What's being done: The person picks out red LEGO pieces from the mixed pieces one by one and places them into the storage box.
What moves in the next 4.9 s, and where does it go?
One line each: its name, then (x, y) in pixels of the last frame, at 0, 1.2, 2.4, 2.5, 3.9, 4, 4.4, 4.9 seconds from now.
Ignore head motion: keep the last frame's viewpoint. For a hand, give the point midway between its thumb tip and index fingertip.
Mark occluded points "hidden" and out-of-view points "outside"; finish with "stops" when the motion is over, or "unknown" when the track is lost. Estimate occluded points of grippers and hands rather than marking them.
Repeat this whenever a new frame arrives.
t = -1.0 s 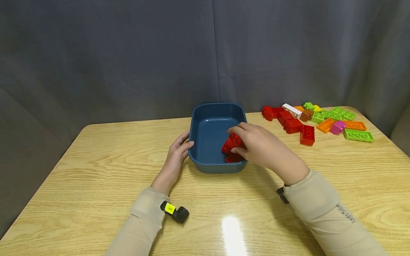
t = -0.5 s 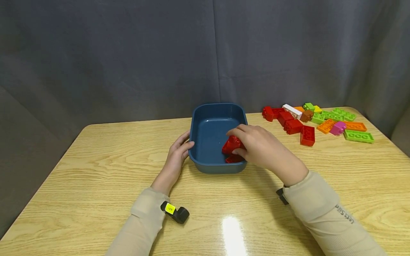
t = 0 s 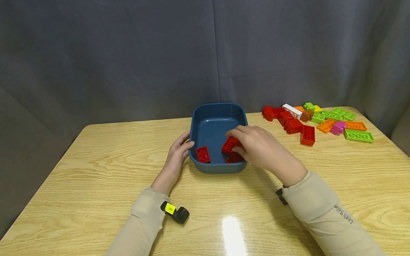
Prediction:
right hand: (230, 143) (249, 131) (289, 123) (290, 122) (299, 136) (299, 136) (297, 140) (303, 138)

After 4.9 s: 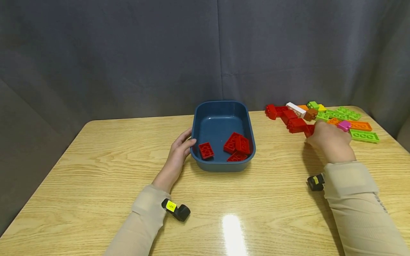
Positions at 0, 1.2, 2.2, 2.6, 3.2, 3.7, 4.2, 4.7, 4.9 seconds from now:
long red LEGO brick: (310, 131) (311, 125) (302, 120) (292, 119) (281, 116) (271, 117) (263, 117) (256, 116) (252, 118)
right hand: (306, 138) (306, 133) (297, 120) (291, 118) (283, 115) (273, 117) (266, 116) (257, 117) (253, 118)

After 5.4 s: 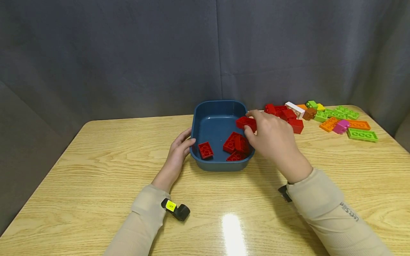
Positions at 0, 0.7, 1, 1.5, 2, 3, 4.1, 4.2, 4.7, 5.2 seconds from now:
long red LEGO brick: (245, 124) (234, 137) (231, 142) (215, 151) stops
right hand: (246, 122) (234, 135) (230, 139) (231, 137) (237, 132) (262, 118) (283, 117) (284, 117) (293, 119) (294, 122)

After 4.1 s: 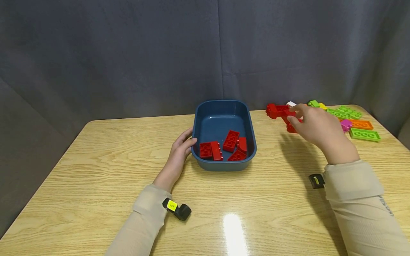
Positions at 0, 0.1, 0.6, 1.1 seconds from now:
right hand: (285, 116) (286, 117) (295, 118) (296, 121)

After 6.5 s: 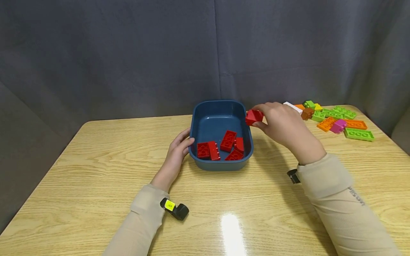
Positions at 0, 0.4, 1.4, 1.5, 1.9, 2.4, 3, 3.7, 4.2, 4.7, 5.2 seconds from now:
chunky red LEGO block: (254, 117) (248, 119) (236, 127) (236, 127) (232, 131) (230, 136) (227, 142) (226, 143) (226, 151) stops
right hand: (251, 119) (245, 120) (235, 129) (234, 129) (231, 131) (228, 136) (224, 143) (222, 144) (225, 139) (227, 137) (237, 128)

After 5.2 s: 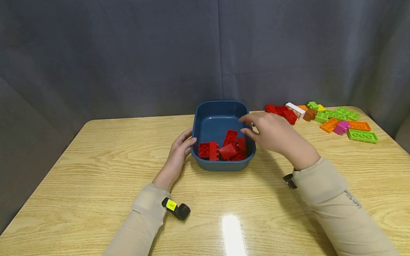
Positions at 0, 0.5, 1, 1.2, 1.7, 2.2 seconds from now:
right hand: (240, 129) (251, 123) (257, 123) (261, 121) (268, 117) (278, 113)

